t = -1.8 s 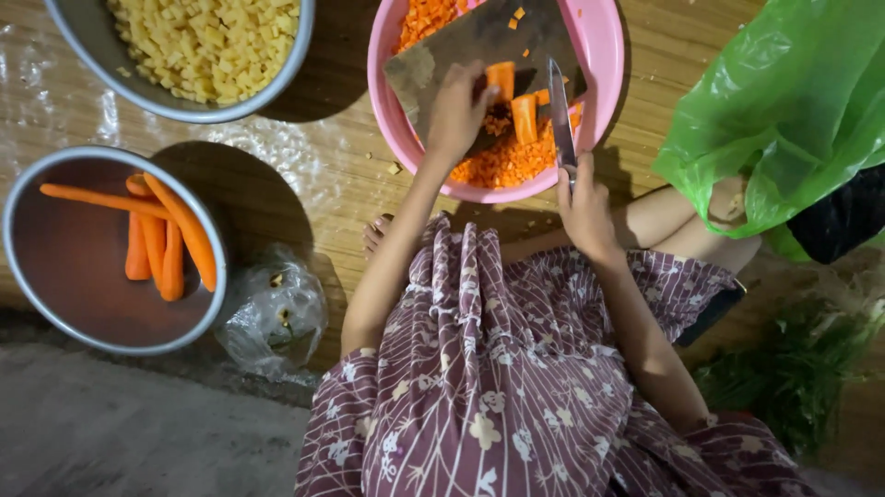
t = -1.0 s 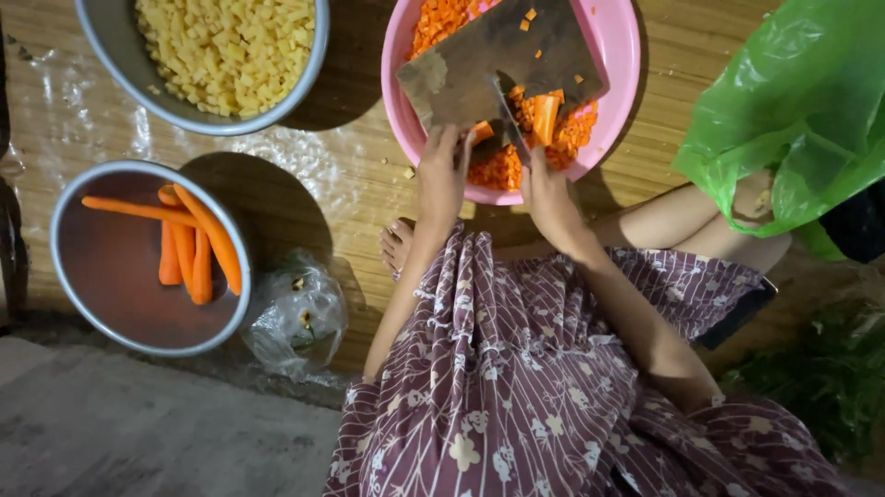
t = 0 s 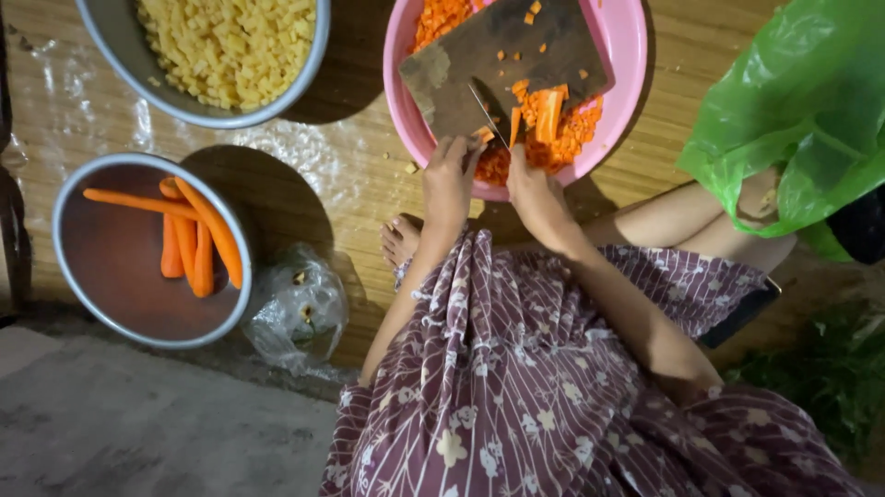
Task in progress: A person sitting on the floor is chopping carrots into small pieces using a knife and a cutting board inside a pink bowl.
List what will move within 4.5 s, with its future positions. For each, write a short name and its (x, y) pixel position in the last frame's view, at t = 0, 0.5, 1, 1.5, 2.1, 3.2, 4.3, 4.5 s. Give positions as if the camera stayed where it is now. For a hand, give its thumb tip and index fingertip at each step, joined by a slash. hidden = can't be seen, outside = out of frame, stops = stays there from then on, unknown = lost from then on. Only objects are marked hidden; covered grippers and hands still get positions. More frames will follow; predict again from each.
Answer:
kitchen knife: (495, 127) (481, 119) (491, 126) (480, 122) (477, 122) (484, 121) (471, 128) (472, 122)
left hand: (486, 150)/(473, 153) (483, 146)/(475, 150) (479, 142)/(477, 142) (483, 141)/(476, 145) (485, 143)/(476, 146) (459, 126)/(456, 122) (461, 135)/(461, 127) (455, 133)/(458, 127)
right hand: (509, 181)/(512, 148) (502, 178)/(504, 146) (506, 177)/(508, 152) (498, 173)/(500, 140) (499, 174)/(501, 143) (506, 166)/(507, 139) (496, 182)/(496, 160) (498, 166)/(501, 153)

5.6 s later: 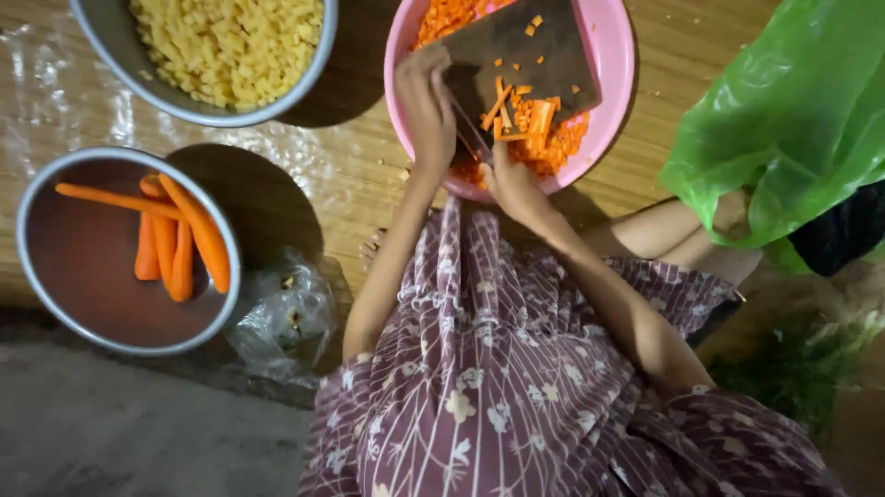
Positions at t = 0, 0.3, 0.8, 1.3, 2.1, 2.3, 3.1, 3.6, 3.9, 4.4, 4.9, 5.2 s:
kitchen knife: (473, 135) (510, 121) (591, 123) (585, 134) (565, 142) (567, 141) (563, 142) (559, 142) (559, 142) (562, 141) (567, 143) (555, 138)
bunch of carrot sticks: hidden (470, 136) (457, 125) (476, 129) (455, 125) (456, 122) (465, 132) (465, 132) (464, 132) (460, 125) (456, 117) (456, 117)
left hand: (443, 75)/(443, 60) (459, 150)/(443, 140) (512, 148)/(502, 122) (487, 123)/(481, 124) (495, 164)/(476, 150) (490, 154)/(475, 142) (464, 131)/(466, 123) (493, 103)/(486, 79) (456, 113)/(448, 104) (503, 124)/(496, 88) (506, 125)/(519, 111) (505, 127)/(507, 115)
right hand: (487, 170)/(499, 154) (500, 146)/(513, 132) (575, 170)/(590, 163) (572, 175)/(587, 168) (561, 181)/(571, 172) (561, 181)/(573, 171) (559, 180)/(570, 173) (563, 183)/(569, 176) (561, 184)/(571, 175) (564, 183)/(572, 173) (569, 185)/(578, 177) (550, 177)/(562, 168)

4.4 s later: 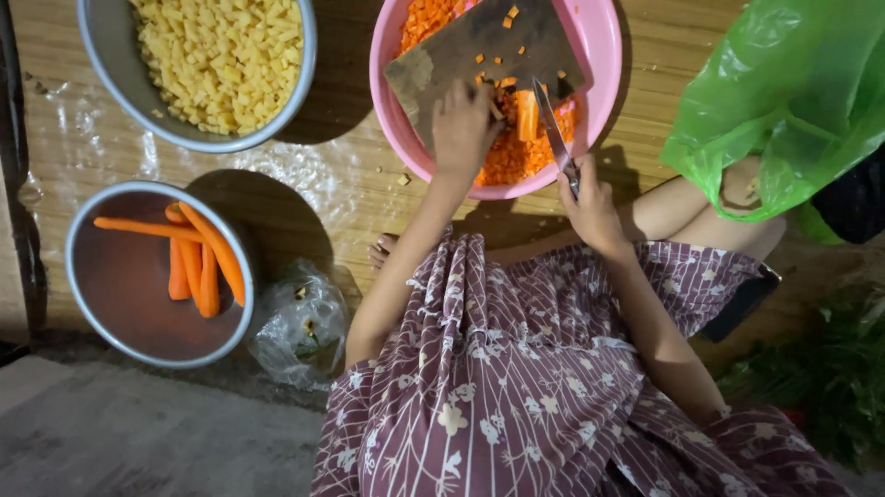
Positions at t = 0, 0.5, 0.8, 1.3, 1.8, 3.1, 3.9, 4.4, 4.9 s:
kitchen knife: (556, 135) (561, 136) (548, 133) (543, 131) (532, 139) (506, 131) (492, 121) (500, 134) (484, 114)
left hand: (495, 123)/(484, 87) (497, 124)/(509, 109) (498, 126)/(499, 114) (485, 144)/(482, 140) (467, 144)/(421, 139) (460, 140)/(435, 106) (459, 148)/(446, 117) (463, 146)/(454, 126) (464, 148)/(461, 146)
right hand: (561, 177)/(569, 167) (566, 179)/(575, 170) (547, 172)/(558, 162) (546, 173)/(556, 165) (536, 180)/(545, 170) (517, 177)/(522, 155) (519, 170)/(513, 147) (524, 181)/(521, 162) (496, 162)/(496, 139)

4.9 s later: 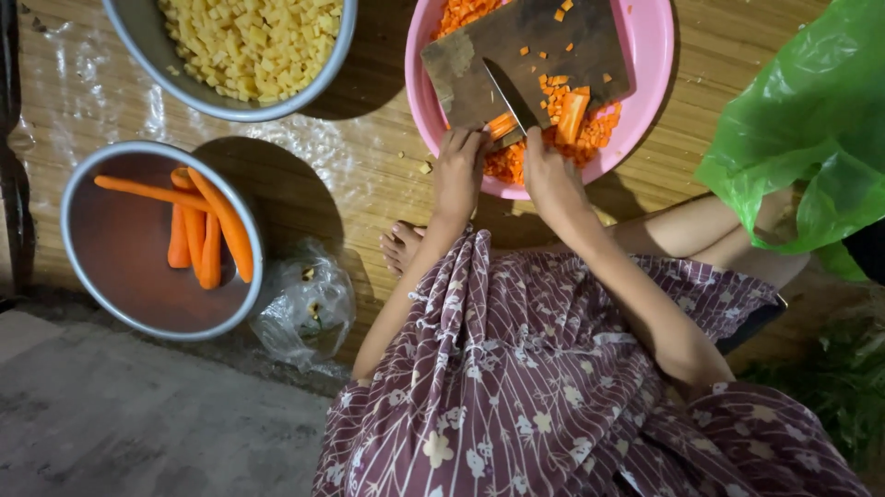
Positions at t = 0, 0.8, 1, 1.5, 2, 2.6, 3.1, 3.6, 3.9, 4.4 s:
kitchen knife: (517, 109) (504, 111) (502, 109) (492, 103) (486, 103) (480, 110) (514, 100) (501, 109) (497, 114) (496, 101)
left hand: (494, 144)/(490, 141) (491, 148)/(489, 150) (497, 148)/(491, 152) (491, 149)/(489, 149) (489, 146)/(487, 145) (488, 146)/(485, 141) (500, 138)/(489, 123) (490, 143)/(486, 134) (492, 149)/(488, 140) (493, 142)/(490, 130)
right hand: (524, 162)/(527, 137) (528, 172)/(522, 143) (524, 163)/(524, 137) (518, 163)/(519, 127) (510, 162)/(512, 129) (506, 170)/(508, 144) (520, 157)/(532, 132) (517, 165)/(526, 138) (515, 182)/(518, 147) (517, 163)/(525, 128)

